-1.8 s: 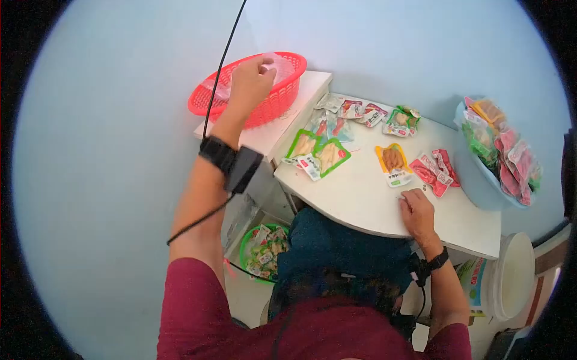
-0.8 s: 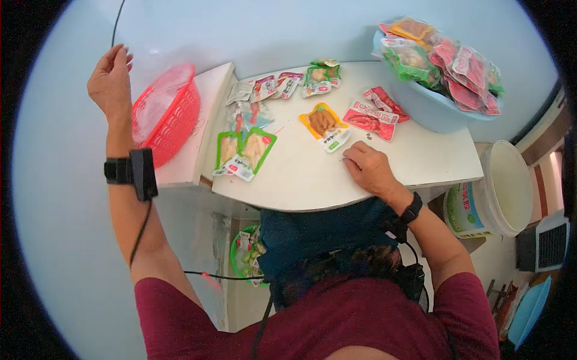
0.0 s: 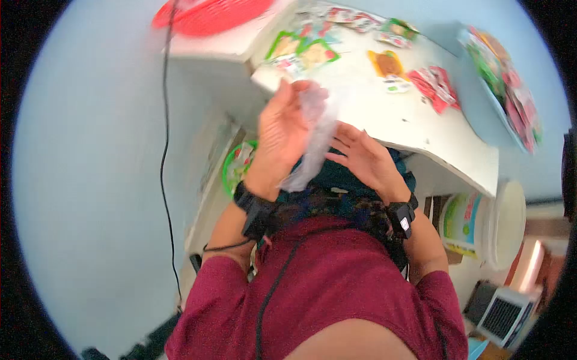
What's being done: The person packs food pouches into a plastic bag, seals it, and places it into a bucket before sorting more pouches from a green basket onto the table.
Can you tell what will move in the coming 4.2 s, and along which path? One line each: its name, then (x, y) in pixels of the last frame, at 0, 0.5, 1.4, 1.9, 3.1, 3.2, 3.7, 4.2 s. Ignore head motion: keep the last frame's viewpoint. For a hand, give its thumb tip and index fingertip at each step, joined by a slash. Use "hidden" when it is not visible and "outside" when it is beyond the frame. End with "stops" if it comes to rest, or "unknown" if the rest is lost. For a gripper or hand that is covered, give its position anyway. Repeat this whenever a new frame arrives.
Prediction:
clear plastic zip bag: (316, 139) (308, 148) (350, 155) (355, 133) (359, 101) (366, 101) (372, 103) (365, 95)
left hand: (277, 83)/(301, 84) (252, 103)/(266, 109) (293, 118)/(299, 123) (301, 92)/(304, 96) (313, 51)/(307, 50) (324, 52)/(318, 48) (400, 134)/(392, 118) (390, 132)/(386, 124)
right hand: (366, 128)/(331, 126) (340, 166)/(336, 159) (406, 126)/(399, 124) (413, 122)/(412, 135) (408, 98)/(411, 115) (408, 97)/(412, 114) (405, 99)/(409, 115) (404, 100)/(408, 114)

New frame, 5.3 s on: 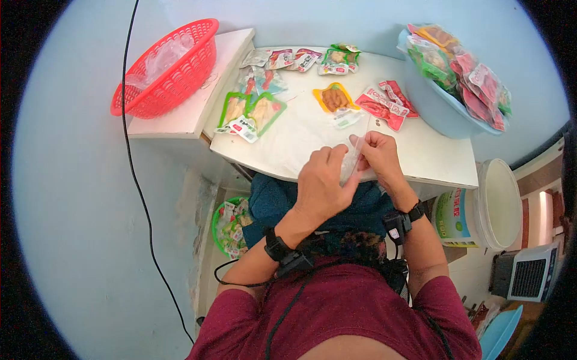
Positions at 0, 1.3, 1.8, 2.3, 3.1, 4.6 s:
clear plastic zip bag: (309, 142) (301, 137) (302, 133) stops
pink and white food pouch: hidden hidden hidden (322, 64) (322, 64) (323, 50)
small green snack pouch: (339, 59) (339, 59) (333, 59) (351, 60) (361, 57) hidden
small green snack pouch: hidden hidden hidden (345, 65) (368, 63) (368, 63)
small green snack pouch: (346, 49) (346, 49) (351, 51) (355, 53) hidden (392, 73)
left hand: (352, 173)/(344, 149) (312, 145)/(310, 144) stops
right hand: (352, 138)/(359, 150) (362, 73)/(364, 63) (324, 69)/(335, 49) (354, 69)/(353, 63) (366, 65)/(373, 69) (330, 57)/(337, 52)

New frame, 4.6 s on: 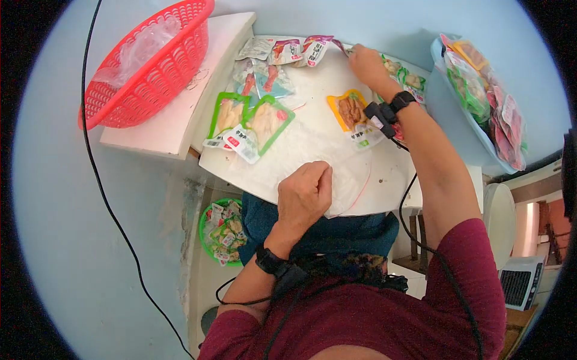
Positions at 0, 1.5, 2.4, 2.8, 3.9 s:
clear plastic zip bag: (320, 157) (351, 169) (362, 188) (359, 184) (333, 169)
pink and white food pouch: (342, 48) (434, 195) (384, 200) (340, 176) (303, 162)
left hand: (328, 171)/(325, 168) (361, 177)/(354, 176) (393, 195)/(392, 190) (391, 202)/(390, 195) (361, 184)/(359, 180)
right hand: (348, 57)/(355, 52) (450, 195)/(446, 184) (392, 213)/(387, 193) (382, 192)/(368, 189) (386, 122)/(379, 128)

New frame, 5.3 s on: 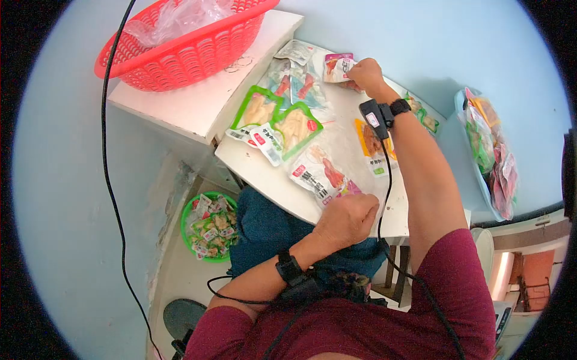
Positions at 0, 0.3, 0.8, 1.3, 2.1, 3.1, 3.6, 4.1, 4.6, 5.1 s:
clear plastic zip bag: (343, 178) (348, 182) (349, 185) (346, 182) (352, 190) (377, 211) (375, 203) (370, 200) (366, 195) (356, 188)
pink and white food pouch: (339, 67) (341, 80) (340, 78) (334, 83) (385, 112) (411, 233) (373, 180) (356, 166) stops
left hand: (374, 209)/(373, 207) (376, 207)/(372, 207) (378, 208)/(374, 207) (376, 208)/(374, 208) (377, 209)/(374, 206) (406, 222)/(408, 217) (406, 223)/(408, 214) (401, 223)/(402, 215) (395, 214)/(397, 205) (379, 206)/(379, 202)
right hand: (348, 73)/(352, 75) (385, 79)/(385, 81) (344, 80)/(351, 60) (337, 94)/(336, 61) (394, 117)/(400, 103) (426, 241)/(418, 226) (400, 207)/(389, 205) (379, 194)/(372, 194) (395, 211)/(384, 205) (397, 127)/(395, 123)

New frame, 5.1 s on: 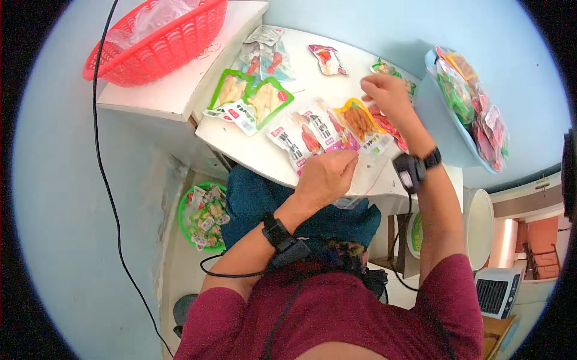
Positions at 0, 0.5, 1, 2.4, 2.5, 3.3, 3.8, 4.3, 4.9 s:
clear plastic zip bag: (329, 146) (326, 148) (324, 145) (334, 151) (334, 151) (332, 151) (331, 150) (331, 155) (332, 160)
pink and white food pouch: (327, 59) (323, 58) (322, 60) (405, 196) (396, 195) (321, 146) (304, 144) stops
left hand: (355, 161)/(354, 157) (351, 159)/(352, 156) (351, 158)/(351, 155) (373, 176)/(371, 172) (376, 178)/(374, 173) (371, 176)/(369, 170) (368, 177)/(366, 169) (375, 183)/(374, 174) (276, 52)/(269, 42)
right hand: (363, 84)/(363, 83) (325, 69)/(323, 42) (323, 62)/(318, 42) (427, 197)/(420, 185) (414, 198)/(408, 184) (365, 165)/(352, 164) (343, 152)/(336, 156) (349, 179)/(338, 170) (403, 199)/(394, 192)

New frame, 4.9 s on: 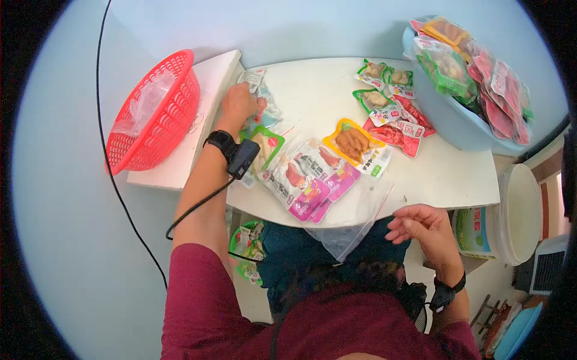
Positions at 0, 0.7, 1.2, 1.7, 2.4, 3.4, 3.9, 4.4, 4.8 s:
clear plastic zip bag: (329, 193) (329, 193) (329, 193) (329, 193) (331, 194) (337, 198) (327, 196) (334, 207) (341, 212)
pink and white food pouch: (252, 79) (252, 75) (303, 73) (417, 204) (432, 235) (347, 187) (329, 172) stops
left hand: (257, 99)/(248, 92) (248, 83)/(247, 80) (253, 92)/(267, 90) (383, 251)/(394, 242) (362, 230)/(360, 224) (360, 228)/(365, 219) (363, 234)/(367, 226) (343, 257)/(345, 245) (341, 268)/(357, 260)
right hand: (405, 221)/(396, 213) (405, 213)/(397, 207) (407, 216)/(390, 203) (414, 237)/(399, 231) (437, 256)/(429, 250) (360, 212)/(352, 213) (343, 185)/(343, 196) (369, 217)/(362, 218) (408, 216)/(407, 198)

